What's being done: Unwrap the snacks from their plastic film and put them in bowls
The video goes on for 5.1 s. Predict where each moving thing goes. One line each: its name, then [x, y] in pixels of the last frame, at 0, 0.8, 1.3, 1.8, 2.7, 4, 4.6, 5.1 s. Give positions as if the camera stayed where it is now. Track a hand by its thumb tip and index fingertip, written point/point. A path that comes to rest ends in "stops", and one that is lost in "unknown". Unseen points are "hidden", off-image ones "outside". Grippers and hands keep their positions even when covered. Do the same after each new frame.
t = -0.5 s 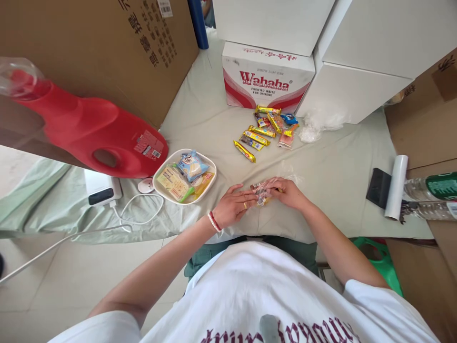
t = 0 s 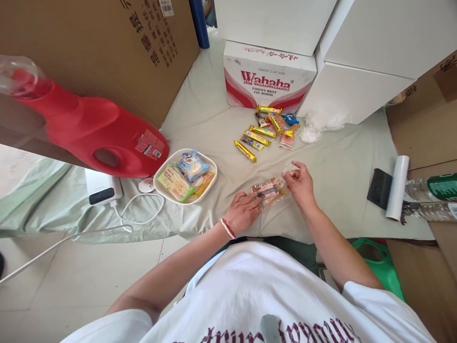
film-wrapped brown snack packet: [269, 191] [264, 193] [267, 192] [270, 189] [268, 186] [192, 170] [187, 172] [187, 172]
clear plastic film sheet: [334, 119] [334, 119] [334, 119] [334, 119] [334, 119] [334, 119] [342, 116] [351, 122]
left hand: [260, 208]/[261, 209] [249, 199]/[245, 191] [260, 191]/[261, 193] [266, 204]/[272, 188] [230, 209]/[237, 210] [200, 168]/[189, 148] [180, 275]/[189, 268] [217, 223]/[220, 221]
right hand: [282, 171]/[292, 162] [272, 193]/[264, 191] [270, 196]/[261, 193] [292, 187]/[297, 188] [270, 191]/[265, 180] [326, 210]/[325, 214] [345, 110]/[347, 111] [354, 126]/[361, 131]

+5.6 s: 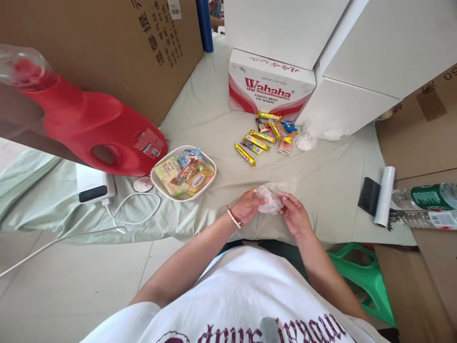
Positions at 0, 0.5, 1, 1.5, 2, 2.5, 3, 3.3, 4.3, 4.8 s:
clear plastic film sheet: [270, 198] [278, 192] [281, 189] [282, 193] [278, 189] [263, 192] [275, 200] [275, 201] stops
left hand: [270, 200]/[271, 194] [253, 192]/[244, 191] [256, 184]/[253, 186] [257, 182]/[259, 183] [257, 178]/[259, 181] [244, 189]/[247, 181] [248, 199]/[255, 184] [257, 209]/[259, 191] [252, 201]/[254, 184] [253, 201]/[254, 185]
right hand: [282, 198]/[280, 195] [304, 195]/[301, 195] [271, 218]/[263, 218] [281, 217]/[269, 210] [271, 224]/[260, 219] [267, 190]/[269, 185] [305, 196]/[303, 197] [304, 199]/[301, 193] [283, 150]/[292, 149] [292, 151]/[296, 149]

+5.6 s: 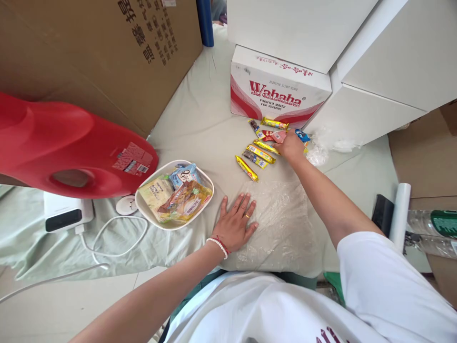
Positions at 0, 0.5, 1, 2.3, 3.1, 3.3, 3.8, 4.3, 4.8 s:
clear plastic film sheet: [278, 224] [278, 224] [278, 224] [278, 224] [278, 224] [273, 228] [278, 224] [278, 208] [282, 214]
pink snack packet: [278, 136] [312, 170] [286, 218] [277, 215] [275, 214] [281, 218] [285, 218] [285, 218] [274, 213]
pink-orange snack packet: [293, 169] [297, 186] [275, 228] [271, 217] [269, 215] [273, 220] [273, 219] [273, 219] [269, 216]
left hand: [257, 226]/[256, 204] [258, 229]/[253, 201] [258, 228]/[254, 201] [260, 228]/[253, 200] [255, 232]/[266, 219] [243, 221]/[255, 206] [248, 256]/[255, 229] [247, 209]/[245, 202] [254, 204]/[248, 199]
right hand: [275, 146]/[288, 135] [303, 183]/[307, 174] [285, 229]/[284, 212] [281, 225]/[274, 209] [275, 227]/[271, 209] [290, 249]/[289, 224] [306, 247]/[296, 243] [297, 191]/[295, 184] [281, 222]/[268, 216]

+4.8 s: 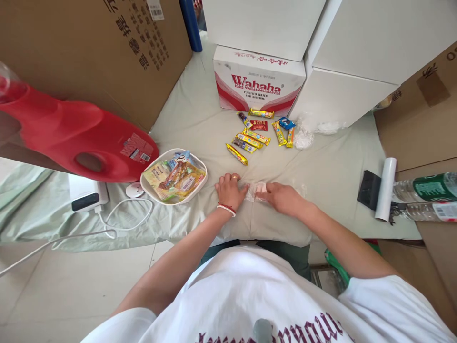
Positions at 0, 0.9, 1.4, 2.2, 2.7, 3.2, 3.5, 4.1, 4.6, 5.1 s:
clear plastic film sheet: [272, 192] [279, 191] [260, 184] [238, 213] [143, 154] [158, 165] stops
pink snack packet: [263, 191] [269, 188] [260, 183] [238, 209] [141, 151] [161, 162] stops
pink-orange snack packet: [258, 193] [262, 187] [257, 186] [238, 217] [144, 160] hidden hidden hidden hidden hidden
clear plastic film piece: [329, 128] [329, 128] [329, 128] [329, 128] [329, 128] [329, 128] [329, 128] [332, 137] [256, 213] [222, 224]
left hand: [245, 184]/[239, 180] [269, 202]/[274, 192] [265, 205]/[274, 194] [235, 211]/[235, 199] [135, 143]/[138, 144] [164, 165]/[156, 149] [208, 216]/[213, 211] [206, 218]/[207, 212] [262, 212]/[261, 204] [224, 218]/[223, 219]
right hand: [269, 196]/[257, 193] [292, 191]/[299, 185] [270, 181]/[267, 185] [242, 204]/[238, 203] [268, 206]/[265, 204] [316, 182]/[314, 184] [335, 141]/[331, 141] [334, 141]/[339, 145] [267, 215]/[268, 217] unknown

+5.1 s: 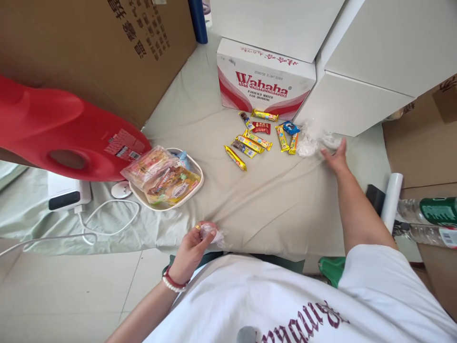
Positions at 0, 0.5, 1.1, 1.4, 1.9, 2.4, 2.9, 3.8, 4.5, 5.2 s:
clear plastic film piece: [214, 235] [227, 217] [238, 212] [236, 216] [238, 215] [245, 218] [229, 214] [248, 219] [256, 229] [248, 220]
left hand: [215, 229]/[215, 228] [228, 218]/[224, 214] [236, 217]/[229, 217] [223, 216]/[221, 215] [233, 227]/[225, 226] [228, 235]/[229, 211] [231, 220]/[227, 217] [217, 213]/[225, 201] [231, 186]/[231, 192] [231, 188]/[228, 194]

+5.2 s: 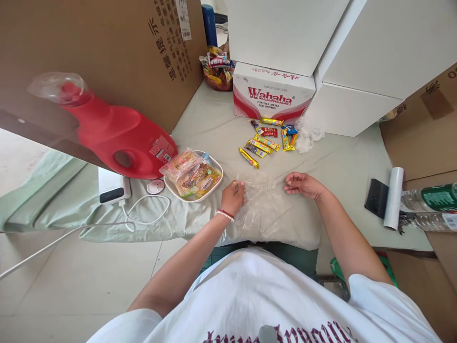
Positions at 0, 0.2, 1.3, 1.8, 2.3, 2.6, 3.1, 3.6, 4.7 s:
film-wrapped brown snack packet: [192, 177] [192, 177] [192, 177] [192, 177] [192, 177] [192, 177] [212, 167] [332, 153] [333, 150]
clear plastic film sheet: [180, 165] [180, 165] [180, 165] [180, 165] [180, 165] [180, 165] [205, 152] [334, 137] [337, 143]
pink snack packet: [183, 162] [183, 162] [183, 162] [183, 162] [183, 162] [183, 162] [207, 150] [337, 138] [337, 143]
clear plastic film piece: [266, 206] [267, 204] [268, 205] [276, 208] stops
white bowl of snacks: [193, 177] [193, 177] [193, 177] [193, 177] [193, 177] [190, 176] [213, 169] [327, 154] [328, 152]
left hand: [247, 183]/[244, 189] [249, 181]/[249, 190] [245, 188]/[242, 178] [257, 208]/[257, 189] [253, 219]/[249, 192] [253, 219]/[249, 192] [253, 218]/[249, 193] [249, 209]/[249, 183] [255, 203]/[255, 187]
right hand: [288, 183]/[289, 181] [277, 180]/[274, 171] [271, 223]/[264, 210] [287, 210]/[281, 200] [239, 189]/[230, 185] [221, 181]/[216, 172] [237, 184]/[239, 186] [330, 178]/[334, 184] [297, 182]/[292, 183]

